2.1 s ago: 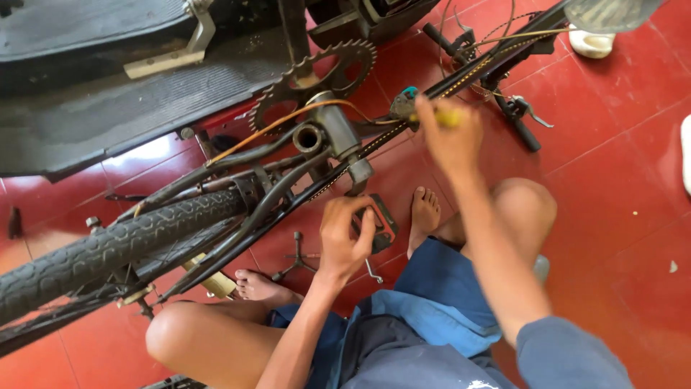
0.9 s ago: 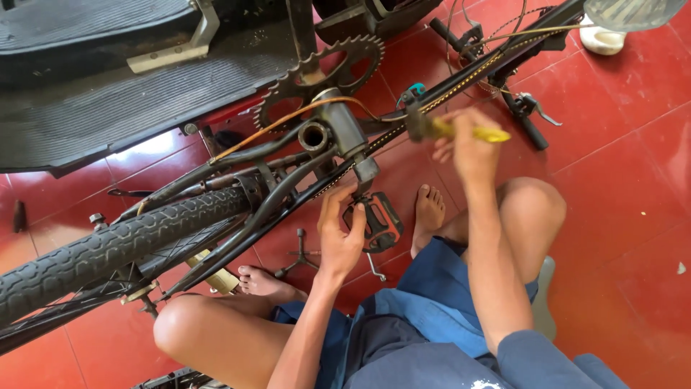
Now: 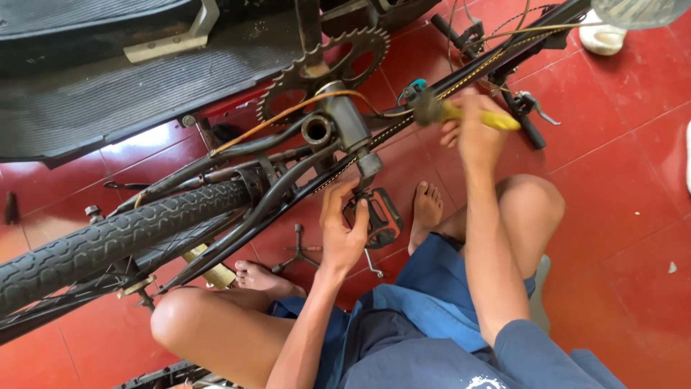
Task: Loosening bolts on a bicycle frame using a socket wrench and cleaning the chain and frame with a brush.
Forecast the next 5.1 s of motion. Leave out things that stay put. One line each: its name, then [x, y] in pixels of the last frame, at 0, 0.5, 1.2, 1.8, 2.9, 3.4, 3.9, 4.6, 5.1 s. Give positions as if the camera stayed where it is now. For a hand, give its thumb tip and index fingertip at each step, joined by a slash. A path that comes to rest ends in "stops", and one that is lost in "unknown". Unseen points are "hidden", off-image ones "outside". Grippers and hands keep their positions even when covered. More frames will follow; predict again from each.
yellow-handled paintbrush: [464, 115] [368, 91] [183, 144] [172, 159] [448, 127] [451, 116] [435, 81] [434, 106] [428, 129]
left hand: [362, 202]/[356, 181] [371, 202]/[364, 178] [373, 207]/[365, 175] [373, 208]/[366, 176] [379, 201]/[367, 172] stops
right hand: [467, 93]/[448, 102] [335, 57]/[385, 113] [165, 149]/[209, 139] [151, 164]/[209, 145] [435, 113]/[426, 108] [443, 114]/[441, 106] [421, 71]/[421, 79] [423, 102]/[428, 119] [415, 132]/[414, 128]

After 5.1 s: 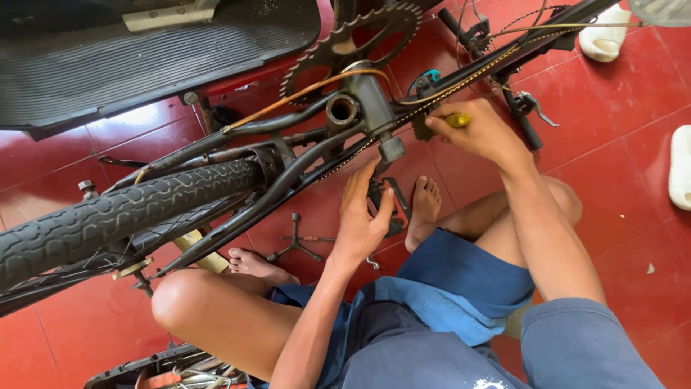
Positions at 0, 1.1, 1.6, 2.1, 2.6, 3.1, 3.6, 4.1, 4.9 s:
yellow-handled paintbrush: [444, 122] [466, 135] [448, 150] [441, 151] [410, 159] [453, 194] [338, 224] [292, 266] [450, 121]
left hand: [388, 193]/[379, 160] [391, 197]/[380, 164] [390, 197]/[377, 165] [391, 200]/[380, 165] [368, 225]/[365, 210] [283, 229]/[272, 222] [273, 227]/[272, 215] [264, 247]/[264, 221] [392, 194]/[374, 169]
right hand: [431, 124]/[430, 121] [480, 135]/[471, 136] [449, 140]/[447, 145] [441, 140]/[442, 141] [418, 153]/[420, 155] [444, 191]/[451, 189] [324, 222]/[328, 219] [287, 272]/[283, 264] [436, 119]/[450, 99]

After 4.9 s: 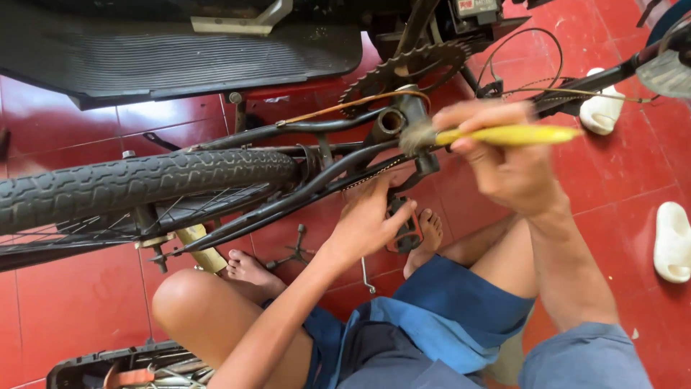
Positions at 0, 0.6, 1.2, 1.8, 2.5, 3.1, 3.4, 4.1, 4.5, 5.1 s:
yellow-handled paintbrush: [488, 136] [513, 135] [363, 223] [487, 140] [442, 155] [515, 150] [540, 146] [544, 150] [387, 189] [518, 128]
left hand: [412, 206]/[396, 183] [406, 211]/[401, 176] [413, 208]/[413, 176] [407, 204]/[410, 176] [405, 207]/[406, 180] [405, 201]/[407, 178] [405, 202]/[406, 179] [405, 203]/[408, 176] [407, 203]/[405, 191] [406, 207]/[407, 180]
right hand: [477, 132]/[491, 118] [500, 128]/[511, 123] [368, 205]/[365, 207] [489, 141]/[489, 138] [451, 152]/[450, 149] [516, 152]/[529, 144] [515, 138]/[532, 138] [511, 138]/[529, 136] [419, 153]/[399, 166] [506, 132]/[520, 122]

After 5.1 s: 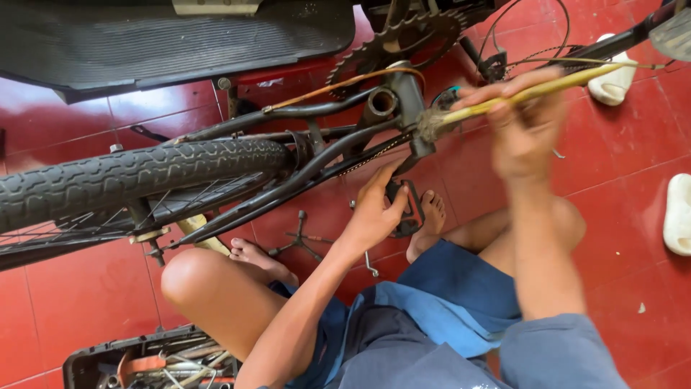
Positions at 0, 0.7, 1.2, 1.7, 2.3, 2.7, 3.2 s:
yellow-handled paintbrush: [518, 96] [475, 127] [506, 118] [433, 197] [339, 230] [342, 229] [349, 226]
left hand: [404, 186]/[405, 158] [399, 185]/[406, 157] [385, 184]/[400, 159] [347, 211]/[343, 200] [326, 235]/[323, 234] [345, 201]/[347, 192] [389, 192]/[379, 188]
right hand: [506, 101]/[521, 89] [449, 128]/[461, 124] [489, 116]/[497, 114] [407, 201]/[407, 201] [339, 243]/[341, 225] [439, 172]/[429, 174] [418, 187]/[405, 171]

